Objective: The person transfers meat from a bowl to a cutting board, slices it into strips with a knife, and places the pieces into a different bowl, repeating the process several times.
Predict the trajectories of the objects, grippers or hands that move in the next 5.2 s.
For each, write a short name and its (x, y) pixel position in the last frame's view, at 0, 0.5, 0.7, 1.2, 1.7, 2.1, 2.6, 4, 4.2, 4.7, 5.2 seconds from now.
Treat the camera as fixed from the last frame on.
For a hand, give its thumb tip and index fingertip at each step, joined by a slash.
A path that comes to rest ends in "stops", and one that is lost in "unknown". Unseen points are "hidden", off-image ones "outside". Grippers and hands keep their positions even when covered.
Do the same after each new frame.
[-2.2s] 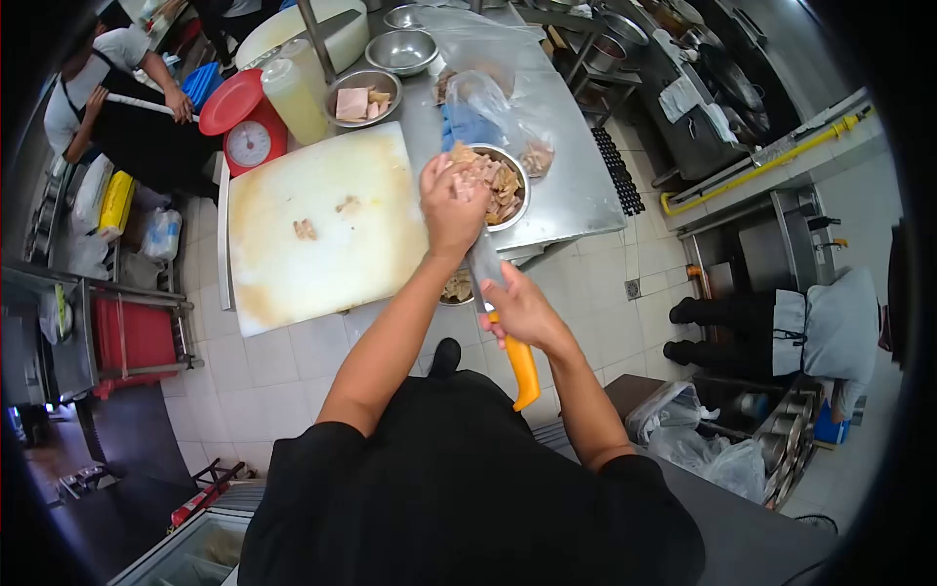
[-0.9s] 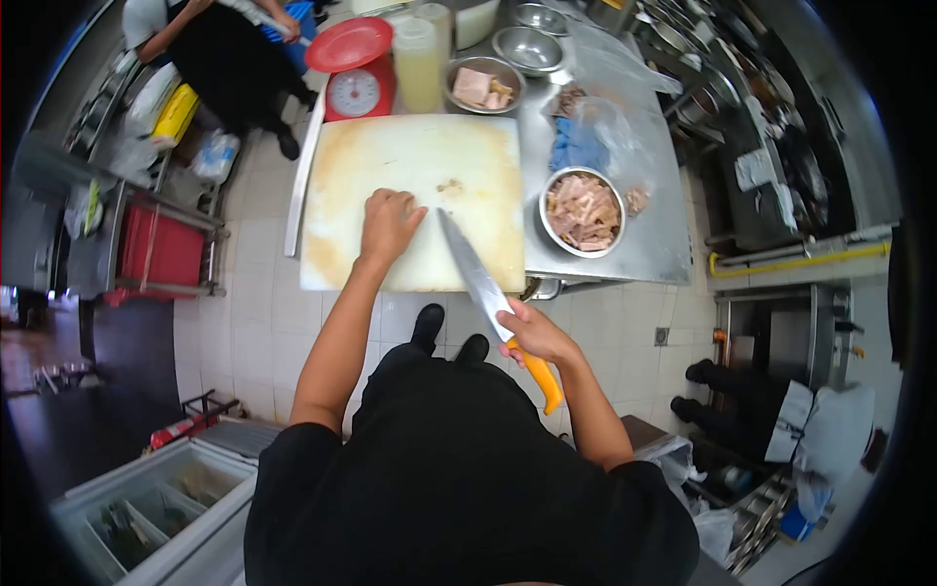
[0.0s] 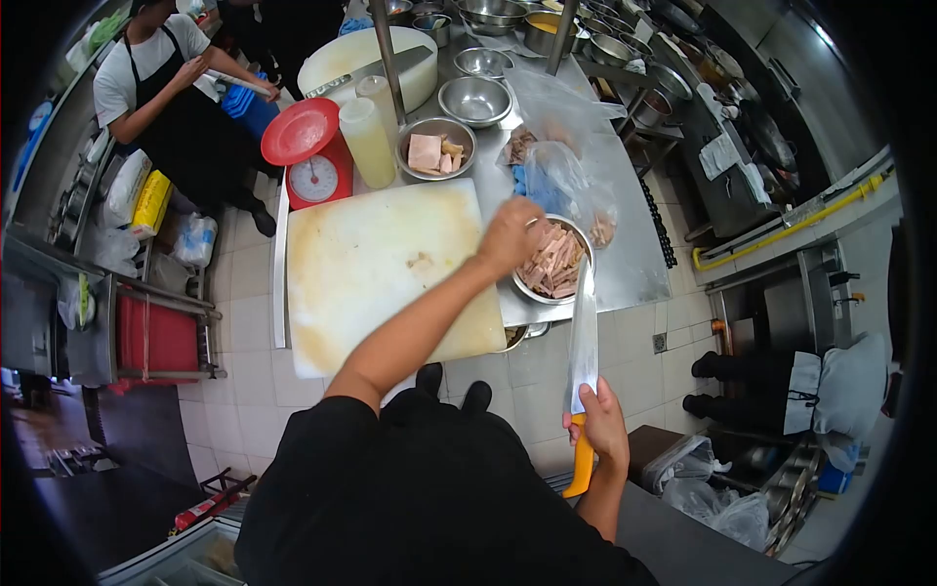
large knife with yellow handle: (584, 369) (566, 358) (556, 358) (541, 346) (505, 352) (522, 365) (512, 369) (467, 348) (499, 352) (498, 372) (491, 371)
block of pink pork: (425, 151) (433, 151) (435, 151) (408, 158) (420, 274) (414, 274) (428, 299) (437, 301) (437, 301) (438, 297) (437, 311)
left hand: (543, 222)/(538, 217) (433, 146)/(420, 135) (434, 148)/(418, 134) (399, 153)/(414, 146) (412, 270)/(411, 262) (392, 277)/(385, 274) (408, 318)/(408, 305) (380, 314)/(373, 291) (406, 311)/(430, 297) (451, 314)/(443, 298) (424, 306)/(425, 299)
right hand: (581, 384)/(571, 390) (564, 377)/(555, 383) (555, 378)/(546, 385) (542, 360)/(535, 367) (508, 363)/(507, 374) (527, 377)/(523, 385) (515, 380)/(516, 388) (477, 371)/(485, 365) (501, 369)/(509, 367) (500, 382)/(507, 386) (502, 384)/(513, 381)

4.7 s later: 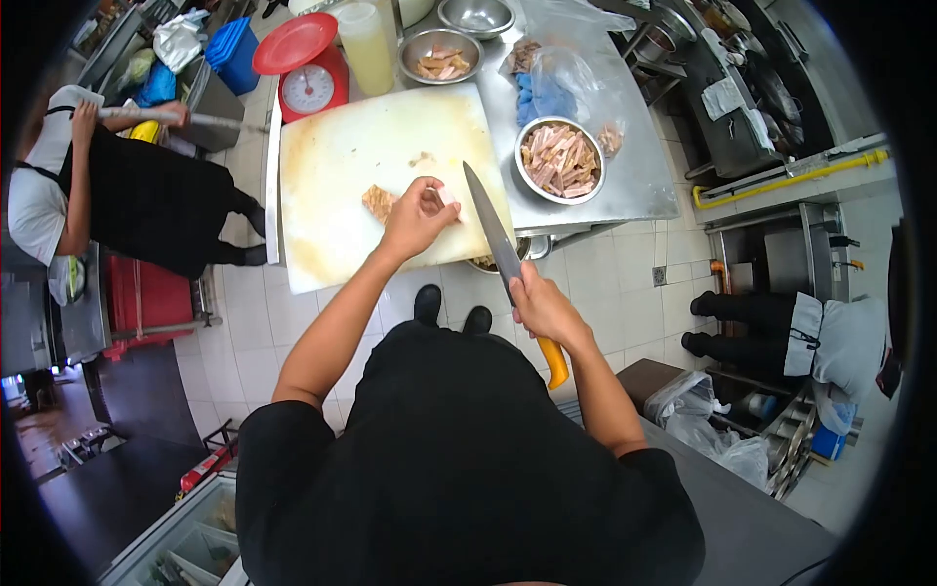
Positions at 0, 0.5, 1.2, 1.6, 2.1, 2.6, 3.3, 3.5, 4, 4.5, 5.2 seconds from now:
large knife with yellow handle: (509, 270) (505, 263) (499, 266) (486, 250) (485, 248) (474, 239) (468, 234) (483, 217) (522, 242) (531, 256) (522, 267)
block of pink pork: (442, 198) (441, 211) (446, 211) (449, 213) (450, 211) (451, 213) (460, 199) (460, 199) (460, 199) (462, 203) (450, 223)
flat pink pork slice: hidden hidden hidden hidden hidden hidden (429, 213) (426, 224) (416, 159) stops
left hand: (458, 209)/(448, 196) (429, 201)/(429, 195) (426, 199)/(429, 197) (427, 204)/(430, 197) (426, 199)/(429, 189) (427, 199)/(429, 192) (414, 208)/(413, 201) (410, 216)/(405, 204) (410, 152)/(401, 151) (451, 206)/(447, 183) (437, 230)/(435, 206)
right hand: (513, 280)/(520, 286) (517, 277)/(528, 274) (522, 287)/(523, 280) (510, 273)/(509, 264) (508, 273)/(508, 261) (494, 253)/(497, 245) (474, 244)/(485, 242) (484, 234)/(496, 240) (522, 256)/(528, 263) (530, 269)/(538, 278) (524, 279)/(531, 289)

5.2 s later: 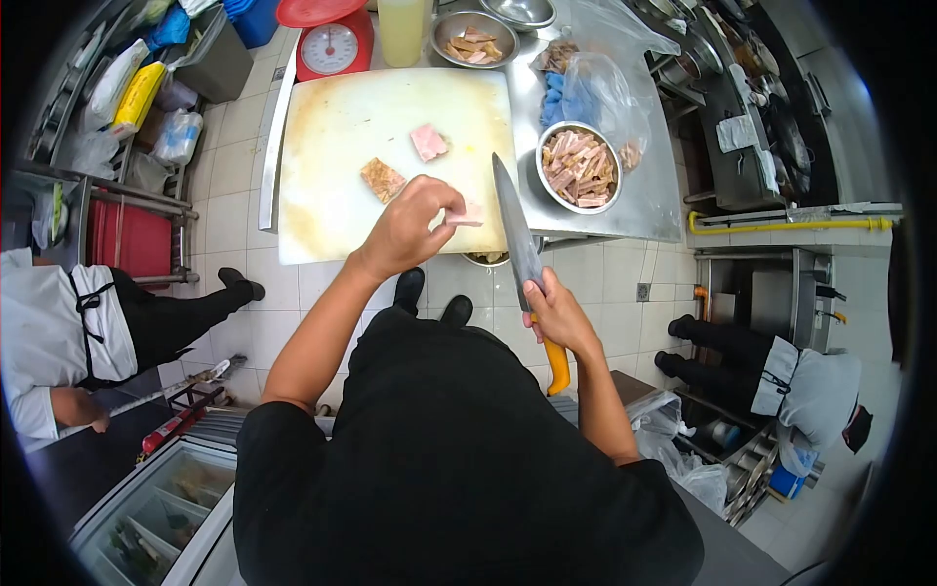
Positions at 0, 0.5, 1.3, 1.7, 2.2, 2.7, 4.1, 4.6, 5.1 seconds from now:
large knife with yellow handle: (527, 271) (525, 274) (530, 265) (520, 273) (518, 275) (502, 261) (492, 260) stops
block of pink pork: (463, 215) (459, 201) (473, 202) (473, 203) (469, 204) (467, 202) (453, 207) (449, 207) (484, 186)
left hand: (450, 221)/(455, 196) (455, 208)/(464, 187) (468, 196)/(472, 189) (468, 196)/(474, 187) (463, 195)/(467, 187) (460, 196)/(465, 188) (442, 202)/(446, 193) (439, 201)/(442, 195) (429, 192)/(433, 184)
right hand: (527, 284)/(532, 294) (526, 292)/(526, 289) (537, 284)/(543, 279) (534, 302)/(535, 291) (532, 302)/(534, 293) (506, 277)/(514, 277) (506, 283)/(508, 273) (504, 279)/(510, 273) (495, 274)/(507, 273)

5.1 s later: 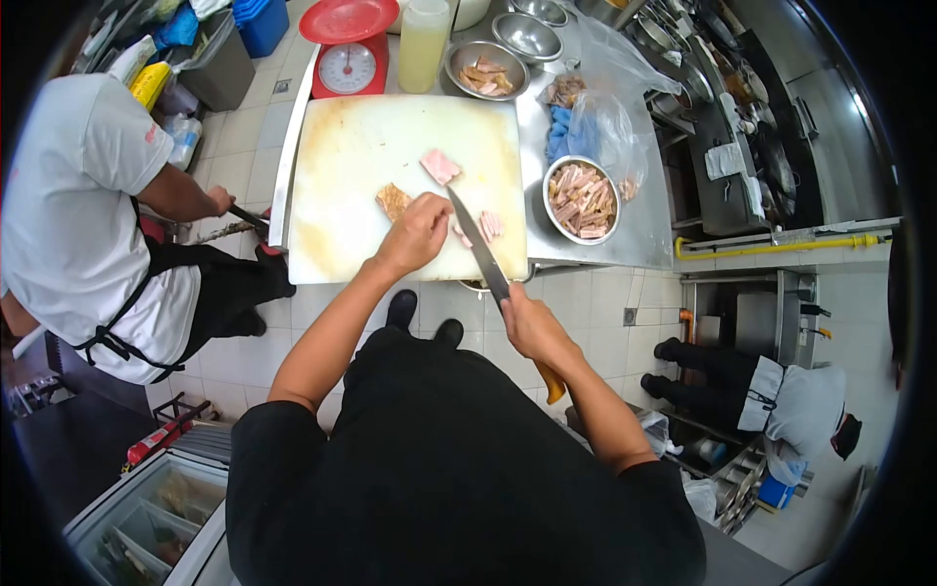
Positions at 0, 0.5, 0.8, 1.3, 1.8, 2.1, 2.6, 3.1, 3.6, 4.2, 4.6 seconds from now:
large knife with yellow handle: (499, 289) (510, 286) (516, 285) (514, 293) (512, 291) (512, 303) (505, 298) (488, 288) (482, 283) (498, 300) (496, 291)
flat pink pork slice: (439, 166) (448, 168) (452, 193) (455, 244) stops
left hand: (444, 219)/(448, 212) (442, 175)/(432, 159) (443, 188)/(436, 175) (451, 247)/(446, 223) (450, 241)/(455, 233) (449, 241)/(455, 231) (446, 241)/(452, 232) (446, 238)/(449, 231) stops
right hand: (505, 301)/(516, 300) (516, 304)/(524, 301) (521, 299)/(528, 302) (519, 305)/(527, 302) (518, 305)/(526, 301) (535, 329)/(533, 320) (525, 319)/(524, 310) (499, 307)/(504, 303) (498, 301)/(499, 293) (518, 323)/(516, 312) (513, 308)/(516, 303)

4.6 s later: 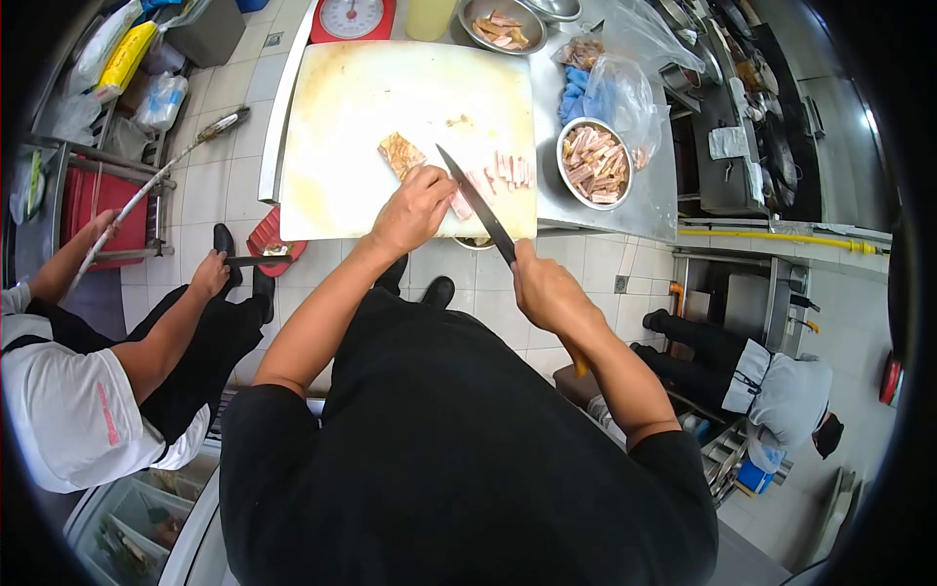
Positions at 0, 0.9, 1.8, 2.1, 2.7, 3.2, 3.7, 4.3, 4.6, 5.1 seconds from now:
large knife with yellow handle: (508, 252) (483, 249) (493, 263) (484, 249) (514, 268) (507, 252) (491, 251) (488, 259) (475, 252) (446, 219)
pork piece with browned skin: (401, 154) (401, 154) (401, 154) (401, 154) (406, 157) (408, 174) stops
flat pink pork slice: (463, 202) (465, 194) (464, 189) (476, 179) stops
left hand: (450, 198)/(453, 190) (447, 199)/(450, 191) (440, 195)/(443, 188) (434, 195)/(442, 189) (404, 166)/(386, 143) (408, 175)/(392, 153) (397, 164)/(394, 157) (395, 167)/(398, 160) stops
right hand: (525, 271)/(528, 265) (497, 277)/(497, 266) (513, 285)/(512, 275) (493, 262)/(502, 260) (525, 286)/(533, 282) (514, 267)/(524, 264) (500, 264)/(510, 262) (510, 279)/(514, 270) (496, 273)/(499, 264) (464, 239)/(466, 228)

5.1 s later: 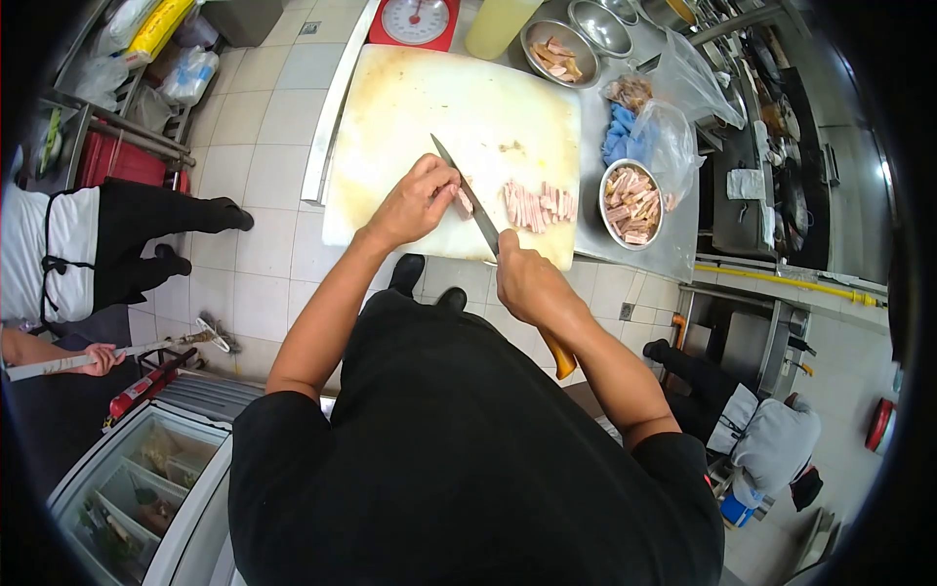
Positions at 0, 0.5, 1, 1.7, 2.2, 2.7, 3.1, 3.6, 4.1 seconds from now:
large knife with yellow handle: (496, 248) (481, 235) (496, 261) (526, 282) (522, 272) (501, 267) (503, 278) (493, 273) (489, 270)
pork piece with browned skin: (463, 199) (459, 193) (450, 198) (447, 216) (455, 216) (453, 217) stops
left hand: (452, 189)/(456, 184) (449, 192)/(453, 185) (427, 208)/(427, 196) (447, 237)/(444, 199) (442, 207)/(447, 200) (443, 206)/(450, 199) (441, 211)/(448, 202) (436, 207)/(444, 201) (431, 212)/(438, 206)
right hand: (512, 270)/(514, 259) (491, 257)/(493, 246) (515, 281)/(516, 274) (532, 291)/(539, 287) (529, 286)/(538, 281) (519, 290)/(520, 282) (521, 298)/(520, 289) (509, 293)/(508, 282) (509, 292)/(508, 281)

